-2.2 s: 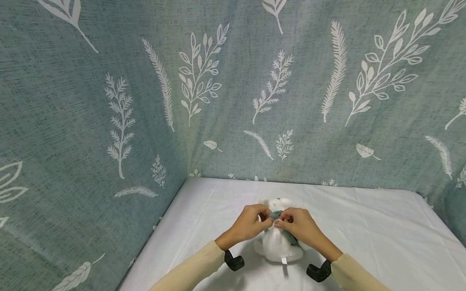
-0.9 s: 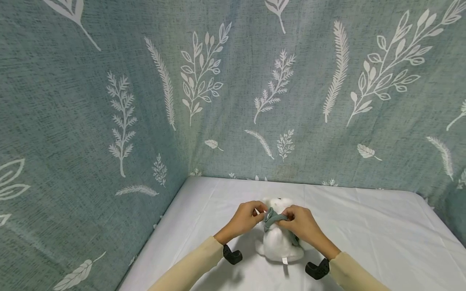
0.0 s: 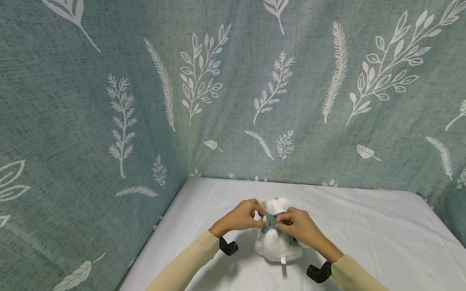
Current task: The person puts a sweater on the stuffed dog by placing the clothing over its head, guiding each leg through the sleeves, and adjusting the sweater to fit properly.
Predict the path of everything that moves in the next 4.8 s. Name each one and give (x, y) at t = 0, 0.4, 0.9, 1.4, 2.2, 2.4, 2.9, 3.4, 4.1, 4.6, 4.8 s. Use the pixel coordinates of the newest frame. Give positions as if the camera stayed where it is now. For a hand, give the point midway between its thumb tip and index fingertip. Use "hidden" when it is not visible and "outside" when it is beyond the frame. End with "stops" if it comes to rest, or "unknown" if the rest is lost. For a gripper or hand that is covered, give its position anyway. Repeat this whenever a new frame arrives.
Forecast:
white stuffed dog: (277, 232) (277, 232) (277, 230) (276, 232) (278, 230) (277, 230) (274, 228) (273, 228) (273, 227) (270, 226) (273, 222)
left hand: (261, 221) (260, 220) (257, 215) (263, 220) (259, 212) (262, 213) (260, 214) (260, 215) (256, 213) stops
right hand: (269, 224) (268, 223) (278, 224) (270, 224) (281, 226) (275, 225) (272, 223) (266, 232) (285, 219) (278, 222) (278, 222)

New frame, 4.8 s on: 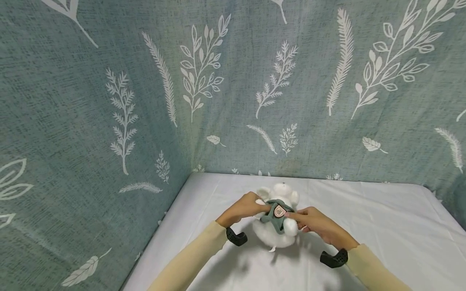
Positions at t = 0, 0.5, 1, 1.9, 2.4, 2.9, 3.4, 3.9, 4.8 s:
white stuffed dog: (277, 217) (282, 196) (283, 202) (284, 209) (285, 211) (285, 211) (286, 212) (284, 218) (283, 219)
small green sweater: (277, 215) (282, 212) (284, 219) (285, 227) stops
left hand: (259, 209) (269, 204) (271, 209) (271, 217) (259, 199) (274, 190) (284, 197) (283, 200) (281, 203)
right hand: (281, 217) (284, 205) (288, 210) (290, 217) (297, 217) (297, 220) (295, 222) (296, 221) (295, 212)

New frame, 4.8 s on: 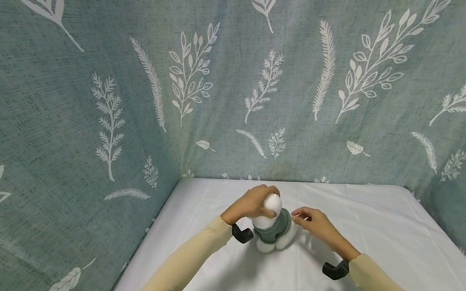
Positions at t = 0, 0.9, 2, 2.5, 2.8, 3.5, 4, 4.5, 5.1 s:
white stuffed dog: (273, 222) (271, 226) (271, 226) (271, 226) (272, 226) (269, 225) (269, 224) (269, 224) (274, 211)
left hand: (270, 205) (267, 209) (269, 211) (268, 210) (268, 212) (258, 191) (254, 212) (256, 215) (262, 219)
right hand: (284, 215) (291, 226) (284, 235) (287, 229) (284, 219) (288, 223) (272, 241) (264, 241) (280, 219)

